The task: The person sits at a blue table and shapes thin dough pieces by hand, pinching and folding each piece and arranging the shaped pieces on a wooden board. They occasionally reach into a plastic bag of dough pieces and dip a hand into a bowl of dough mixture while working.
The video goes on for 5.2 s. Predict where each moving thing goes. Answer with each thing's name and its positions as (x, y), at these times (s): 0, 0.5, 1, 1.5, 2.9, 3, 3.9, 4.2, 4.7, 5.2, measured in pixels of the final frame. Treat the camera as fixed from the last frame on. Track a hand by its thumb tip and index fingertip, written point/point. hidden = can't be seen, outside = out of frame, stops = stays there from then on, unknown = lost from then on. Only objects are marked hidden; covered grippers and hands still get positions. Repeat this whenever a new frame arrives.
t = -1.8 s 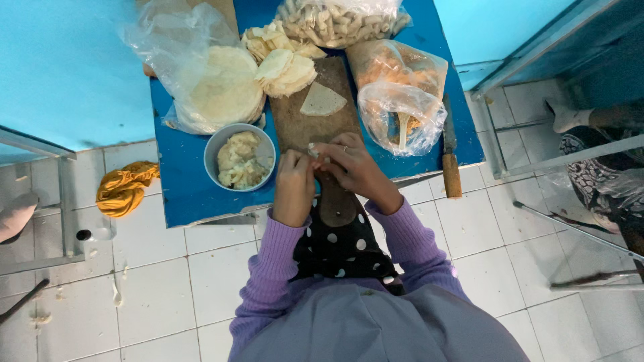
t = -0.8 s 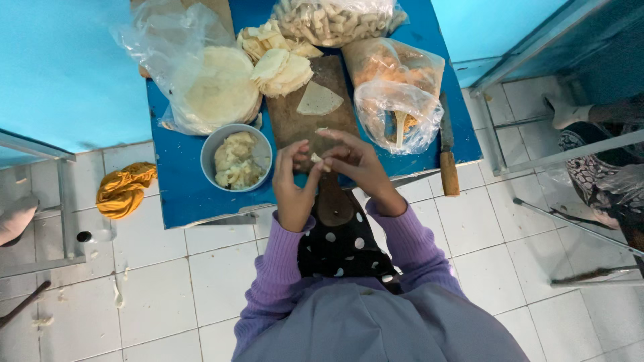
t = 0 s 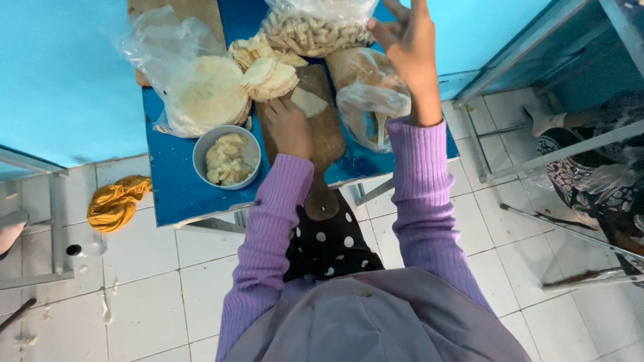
triangular dough wrapper: (308, 102) (312, 112) (304, 156) (302, 158) (303, 159) (303, 159) (306, 159) (304, 158) (303, 155) (299, 152)
small plastic spoon: (381, 127) (381, 127) (384, 128) (392, 129) (316, 158) (316, 158) (384, 131) stops
left hand: (293, 104)/(285, 96) (305, 110)/(299, 94) (296, 161)/(287, 144) (292, 162)/(281, 142) (291, 166)/(277, 146) (292, 165)/(278, 145) (296, 166)/(290, 148) (296, 167)/(295, 159) (300, 171)/(302, 164) (300, 173)/(300, 163)
right hand: (373, 19)/outside (383, 143)/(394, 127) (388, 132)/(395, 122) (392, 134)/(404, 125) (345, 168)/(359, 159) (346, 168)/(359, 158) (385, 148)/(396, 135) (321, 166)/(328, 139) (316, 166)/(323, 137) (312, 178)/(306, 147)

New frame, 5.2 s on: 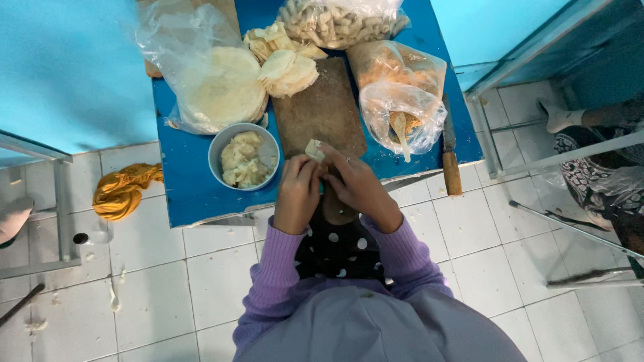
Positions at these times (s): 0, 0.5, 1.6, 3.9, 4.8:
stack of triangular dough wrappers: (293, 74) (293, 74) (293, 74) (293, 74) (307, 50)
left hand: (315, 172)/(315, 162) (312, 170)/(316, 163) (306, 162)/(309, 155) (317, 214)/(314, 201) (308, 182)/(312, 174)
right hand: (327, 177)/(322, 146) (325, 173)/(320, 141) (321, 156)/(312, 125) outside (310, 20)/outside

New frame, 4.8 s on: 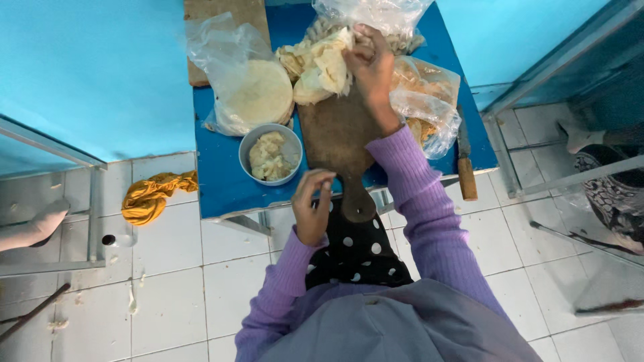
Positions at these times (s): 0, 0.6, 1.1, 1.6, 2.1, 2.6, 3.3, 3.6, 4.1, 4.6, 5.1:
stack of triangular dough wrappers: (331, 62) (332, 108) (332, 108) (332, 108) (332, 108) (332, 108) (321, 114) (318, 116) (323, 135) (322, 159) (328, 156)
left hand: (327, 184)/(330, 177) (314, 216)/(311, 214) (282, 280)/(282, 282) (317, 263)/(318, 269) (309, 248)/(309, 255) (282, 254)/(280, 257) (364, 198)/(361, 187) (359, 176)/(357, 169) (305, 137)/(318, 122) (305, 161)/(318, 143) (301, 157)/(327, 141)
right hand: (335, 36)/(353, 2) (357, 156)/(367, 125) (403, 270)/(417, 241) (369, 247)/(386, 228) (372, 220)/(386, 204) (371, 220)/(383, 198) (336, 119)/(315, 95) (324, 113)/(304, 88) (331, 126)/(329, 103) (336, 122)/(326, 94) (327, 112)/(327, 82)

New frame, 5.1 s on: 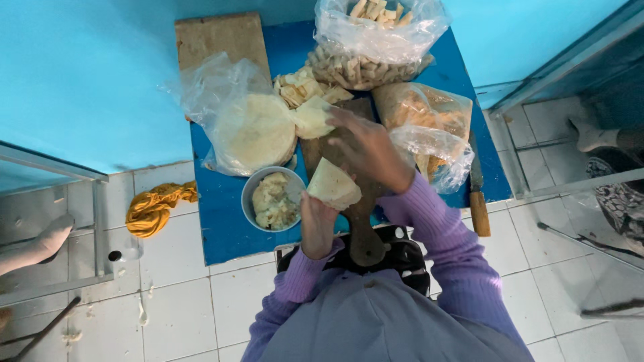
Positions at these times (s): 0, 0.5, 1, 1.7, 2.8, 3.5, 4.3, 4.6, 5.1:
thin triangular dough wrapper: hidden hidden (360, 149) (352, 137) stops
thin triangular dough wrapper: hidden hidden hidden hidden (382, 141) (353, 149) stops
left hand: (305, 188)/(331, 168) (329, 189)/(341, 181) (322, 185)/(339, 176) (316, 188)/(338, 175) (324, 194)/(336, 179) (320, 198)/(337, 185) (322, 192)/(333, 170) (319, 196)/(321, 171) (313, 203)/(341, 184)
right hand: (331, 144)/(330, 115) (351, 180)/(352, 150) (375, 143)/(382, 117) (362, 174)/(368, 155) (392, 144)/(403, 127) (360, 177)/(373, 156) (375, 155)/(378, 147) (354, 180)/(357, 167) (340, 208)/(344, 192)

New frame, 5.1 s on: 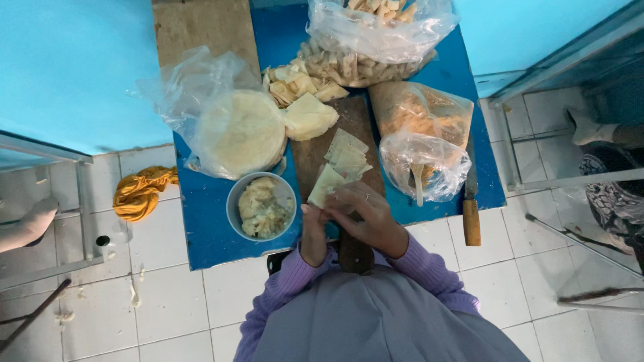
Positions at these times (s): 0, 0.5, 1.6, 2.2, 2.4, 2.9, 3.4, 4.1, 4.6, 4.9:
stack of triangular dough wrappers: (326, 187) (326, 187) (327, 193) (318, 195) (322, 196) (333, 192) (315, 198) (328, 196) (333, 194) (333, 194)
thin triangular dough wrapper: hidden hidden hidden hidden hidden hidden (378, 164) (362, 185) stops
left hand: (303, 204)/(333, 182) (306, 206)/(330, 181) (315, 198)/(326, 185) (305, 200)/(308, 169) (302, 207)/(312, 178) (322, 211)/(341, 195) (305, 203)/(305, 174) (303, 210)/(325, 185) (311, 218)/(334, 194) (312, 217)/(328, 184)
right hand: (330, 210)/(335, 195) (330, 204)/(340, 191) (384, 173)/(392, 148) (352, 195)/(352, 185) (373, 185)/(378, 177) (343, 205)/(347, 195) (382, 180)/(382, 175) (344, 221)/(355, 206) (334, 214)/(345, 204) (333, 216)/(342, 204)

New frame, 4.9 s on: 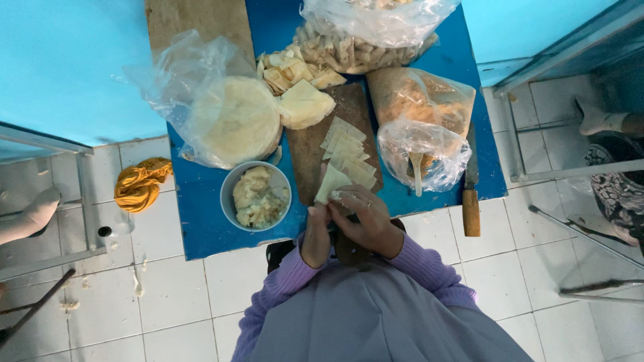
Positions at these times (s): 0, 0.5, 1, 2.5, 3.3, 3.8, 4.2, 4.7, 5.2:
bowl of dough mixture: (256, 196) (256, 196) (256, 196) (267, 189) (280, 196) (282, 197) (281, 198) (278, 198) (274, 196)
stack of triangular dough wrappers: (331, 184) (331, 187) (308, 192) (307, 102) stops
thin triangular dough wrapper: hidden (336, 181) (351, 184) hidden hidden hidden hidden hidden hidden
left hand: (309, 208)/(326, 174) (328, 200)/(335, 186) (294, 197)/(295, 164) (294, 212)/(226, 180) (308, 216)/(260, 195) (307, 218)/(257, 196) (307, 217)/(257, 197) (306, 216)/(256, 200) (303, 213)/(250, 198)
right hand: (330, 206)/(339, 194) (344, 193)/(357, 170) (362, 193)/(367, 188) (314, 186)/(288, 182) (318, 202)/(297, 196) (326, 202)/(301, 199) (330, 211)/(307, 202) (324, 217)/(298, 204) (328, 218)/(300, 214)

